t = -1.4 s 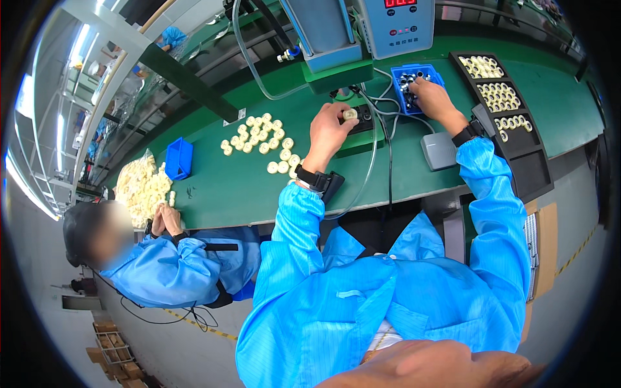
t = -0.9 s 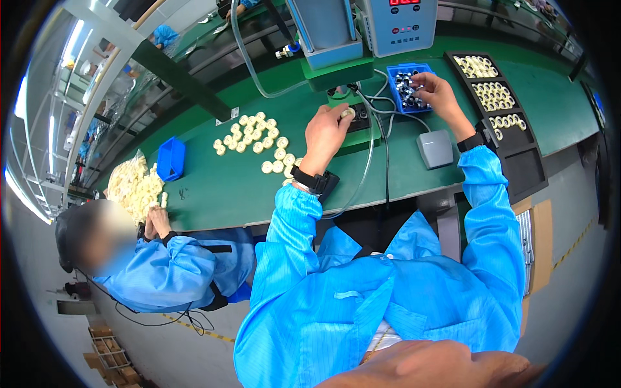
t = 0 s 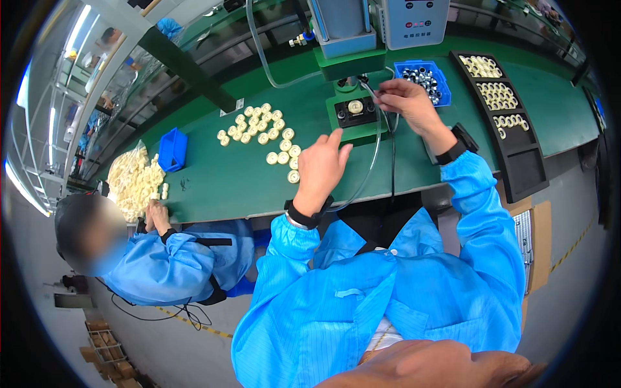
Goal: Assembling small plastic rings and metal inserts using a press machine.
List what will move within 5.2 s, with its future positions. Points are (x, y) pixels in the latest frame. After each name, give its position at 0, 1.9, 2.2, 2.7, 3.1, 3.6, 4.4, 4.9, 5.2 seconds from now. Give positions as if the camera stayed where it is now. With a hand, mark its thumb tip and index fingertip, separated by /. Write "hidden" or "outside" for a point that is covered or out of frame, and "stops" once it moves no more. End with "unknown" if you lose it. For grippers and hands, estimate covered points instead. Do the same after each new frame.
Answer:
cream plastic ring: (355, 107) (355, 107) (355, 107) (450, 92) (510, 128) hidden hidden hidden hidden
cream plastic ring: (293, 177) hidden hidden hidden hidden (316, 142) (354, 109) stops
left hand: (348, 147)/(340, 131) (305, 174)/(296, 162) (306, 173)/(298, 161) (300, 177)/(292, 166) (298, 175)/(292, 161) (324, 150)/(312, 131) (350, 115)/(348, 106) stops
right hand: (383, 95)/(380, 88) (430, 159)/(440, 126) (399, 119)/(408, 84) (438, 102)/(442, 89) (506, 140)/(508, 126) (465, 127)/(467, 109) (417, 89)/(415, 87) (418, 87)/(417, 82) (421, 103)/(417, 99)

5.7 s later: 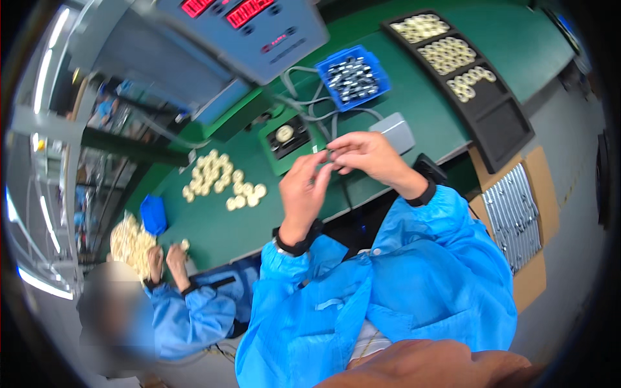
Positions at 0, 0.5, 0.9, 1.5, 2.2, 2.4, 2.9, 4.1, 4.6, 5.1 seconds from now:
cream plastic ring: (284, 134) (284, 134) (284, 134) (284, 134) (284, 134) (284, 134) (284, 134) (292, 147) (316, 156) (489, 87)
small metal insert: (329, 155) (305, 147) (272, 118) (260, 124) hidden hidden hidden (295, 145) (319, 155) (489, 87)
left hand: (330, 166)/(324, 153) (308, 175)/(301, 166) (282, 204)/(277, 199) (286, 207)/(281, 201) (289, 209)/(284, 203) (289, 209)/(284, 203) (288, 208)/(285, 203) (290, 206)/(286, 202) (290, 205)/(287, 201) (286, 207)/(281, 198)
right hand: (338, 158)/(328, 147) (314, 148)/(305, 138) (277, 121)/(273, 113) (284, 124)/(268, 111) (381, 152)/(379, 123) (382, 154)/(381, 121) (385, 151)/(382, 119) (298, 159)/(284, 136) (324, 167)/(308, 147) (491, 92)/(488, 77)

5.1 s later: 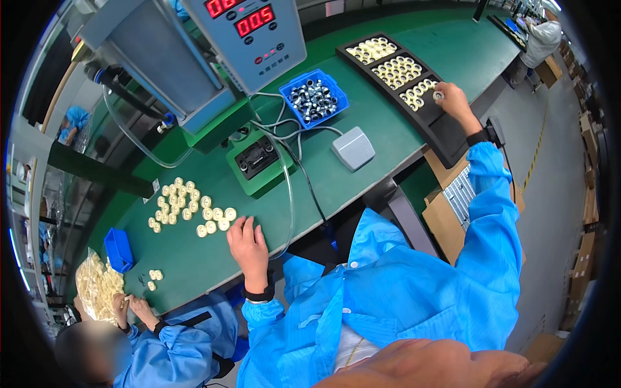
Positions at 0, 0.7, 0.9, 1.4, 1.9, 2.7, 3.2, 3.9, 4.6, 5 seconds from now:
cream plastic ring: (439, 96) (425, 92) hidden hidden hidden hidden hidden hidden hidden hidden
cream plastic ring: hidden (243, 236) (242, 215) (250, 152) (255, 152) (254, 153) (254, 153) (254, 153) (254, 153) (240, 134)
small metal insert: hidden hidden hidden hidden (313, 96) (248, 132) (239, 134) hidden hidden hidden
left hand: (258, 229)/(251, 219) (248, 237)/(237, 229) (250, 218)/(235, 205) (258, 155)/(245, 144) (262, 161)/(249, 146) (225, 234)/(206, 222) (225, 235)/(206, 223) (219, 234)/(204, 223) (228, 233)/(219, 225) (230, 232)/(220, 226)
right hand: (440, 100)/(437, 88) (422, 93)/(420, 77) (359, 114)/(353, 102) (319, 106)/(318, 105) (318, 102)/(315, 100) (255, 133)/(249, 133) (258, 131)/(246, 124) (348, 161)/(343, 140) (346, 161)/(340, 133) (243, 150)/(237, 118)

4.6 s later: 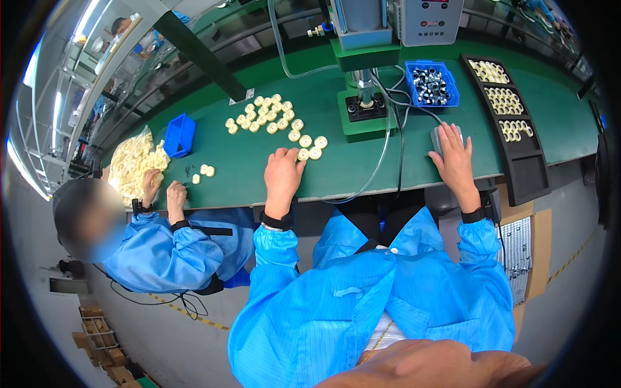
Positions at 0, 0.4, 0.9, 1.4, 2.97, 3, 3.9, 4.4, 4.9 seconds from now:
cream plastic ring: (366, 103) (361, 80) (469, 106) (517, 131) hidden hidden hidden hidden hidden
cream plastic ring: hidden hidden (289, 149) (347, 117) (367, 103) stops
small metal insert: hidden hidden hidden hidden hidden hidden (424, 83) (367, 84) (364, 80)
left hand: (301, 163)/(296, 152) (304, 164)/(298, 153) (287, 155)/(280, 150) (342, 126)/(335, 113) (355, 120)/(350, 101) (351, 123)/(346, 104) (328, 170)/(323, 156) (328, 170)/(323, 158) unknown
right hand: (435, 153)/(442, 126) (360, 94)/(364, 66) (471, 111)/(472, 95) (519, 134)/(518, 128) (428, 93)/(426, 86) (428, 93)/(427, 86) (426, 88)/(424, 80) (367, 86)/(366, 79) (377, 86)/(370, 76)

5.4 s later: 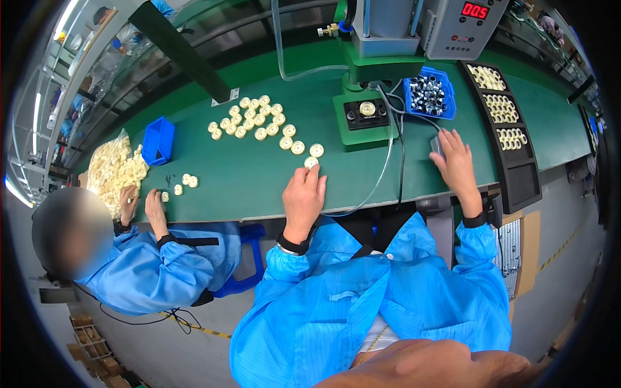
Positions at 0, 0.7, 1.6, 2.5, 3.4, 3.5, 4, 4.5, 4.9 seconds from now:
cream plastic ring: (367, 109) (367, 109) (472, 121) (521, 139) hidden hidden hidden hidden hidden
cream plastic ring: (311, 163) (311, 163) (312, 168) (386, 108) (409, 111) (394, 115) stops
small metal insert: hidden hidden hidden hidden hidden (429, 88) (366, 86) (369, 85) hidden
left hand: (322, 179)/(317, 168) (322, 175)/(314, 159) (308, 172)/(301, 159) (358, 113)/(359, 97) (357, 126)/(359, 116) (349, 138)/(346, 130) (324, 167)/(323, 158) (315, 161)/(317, 153) (307, 159)/(311, 151)
right hand: (434, 155)/(441, 134) (433, 156)/(442, 132) (468, 127)/(472, 112) (520, 145)/(524, 133) (422, 103)/(419, 96) (431, 94)/(432, 88) (368, 94)/(366, 79) (379, 94)/(375, 72) (431, 140)/(432, 120)

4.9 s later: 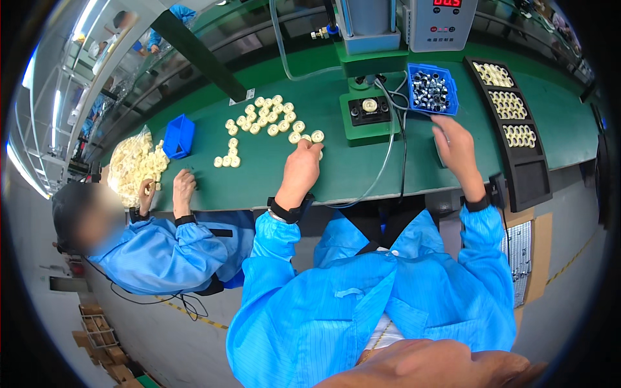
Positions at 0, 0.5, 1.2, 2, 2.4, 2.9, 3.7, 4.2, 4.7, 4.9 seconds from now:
cream plastic ring: (370, 105) (370, 105) (370, 105) (542, 149) (538, 148) hidden hidden hidden hidden hidden
bunch of cream plastic rings: (230, 156) (230, 156) (230, 156) (230, 156) (230, 156) (230, 156) (236, 152) (274, 134) (270, 158) (270, 158)
left hand: (316, 154)/(319, 147) (319, 161)/(320, 149) (309, 174)/(305, 162) (300, 175)/(298, 168) (300, 176)/(297, 168) (304, 177)/(301, 169) (232, 144)/(216, 144) (296, 150)/(281, 129) (328, 164)/(327, 149) (322, 160)/(320, 147)
right hand: (434, 136)/(435, 117) (436, 160)/(440, 136) (392, 106)/(400, 75) (541, 152)/(540, 144) (538, 149)/(539, 147) (537, 145)/(537, 143) (477, 146)/(474, 136) (466, 154)/(461, 146) (449, 139)/(449, 134) (444, 136)/(442, 129)

